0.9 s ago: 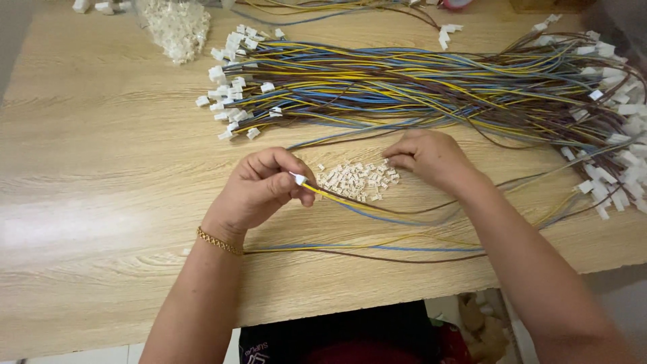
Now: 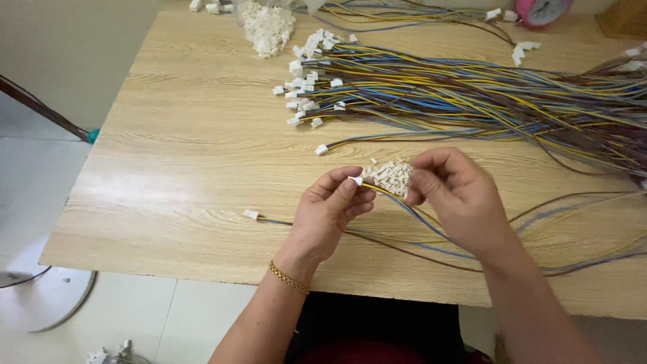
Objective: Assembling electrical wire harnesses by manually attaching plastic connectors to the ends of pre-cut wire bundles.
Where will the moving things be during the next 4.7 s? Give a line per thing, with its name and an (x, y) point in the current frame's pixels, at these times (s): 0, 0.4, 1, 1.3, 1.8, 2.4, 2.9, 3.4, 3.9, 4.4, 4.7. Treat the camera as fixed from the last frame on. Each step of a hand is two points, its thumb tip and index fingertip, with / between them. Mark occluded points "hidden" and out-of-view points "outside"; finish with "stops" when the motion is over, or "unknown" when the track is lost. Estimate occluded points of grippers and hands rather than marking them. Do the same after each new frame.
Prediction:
blue, yellow and brown wire harness with white connectors: (505, 226) (498, 230) (487, 239) (483, 243) (490, 243) (496, 246) (496, 226) (499, 228) (500, 230) (502, 231) (499, 240)
small white plastic retainer clip: (409, 171) (395, 207) (380, 232) (370, 220) (384, 207) (398, 210) (397, 211) (394, 208) (378, 220) (387, 212) (377, 201)
left hand: (350, 182)/(359, 172) (344, 194)/(351, 181) (337, 188)/(348, 187) (343, 186)/(352, 183) (347, 192)/(355, 190) (348, 187)/(354, 188) (340, 184)/(350, 193) (342, 185)/(350, 192) (347, 188)/(354, 194) (346, 189)/(353, 196) (376, 209)/(371, 199)
right hand: (418, 175)/(413, 167) (394, 218)/(394, 203) (378, 242)/(382, 226) (370, 224)/(373, 211) (385, 214)/(384, 199) (394, 217)/(400, 204) (407, 212)/(395, 209) (407, 207)/(389, 206) (390, 219)/(378, 212) (382, 217)/(369, 205) (379, 216)/(378, 209)

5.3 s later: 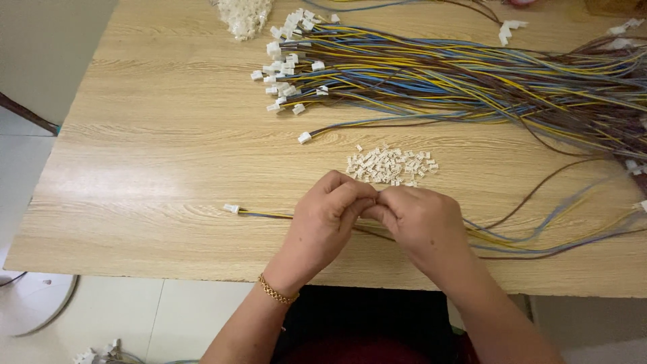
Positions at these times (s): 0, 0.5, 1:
blue, yellow and brown wire harness with white connectors: (489, 231) (486, 238) (490, 194)
left hand: (368, 202)/(371, 195) (362, 195)/(369, 195) (330, 168)/(340, 170)
right hand: (367, 212)/(379, 202) (370, 205)/(364, 186) (366, 208)/(366, 194)

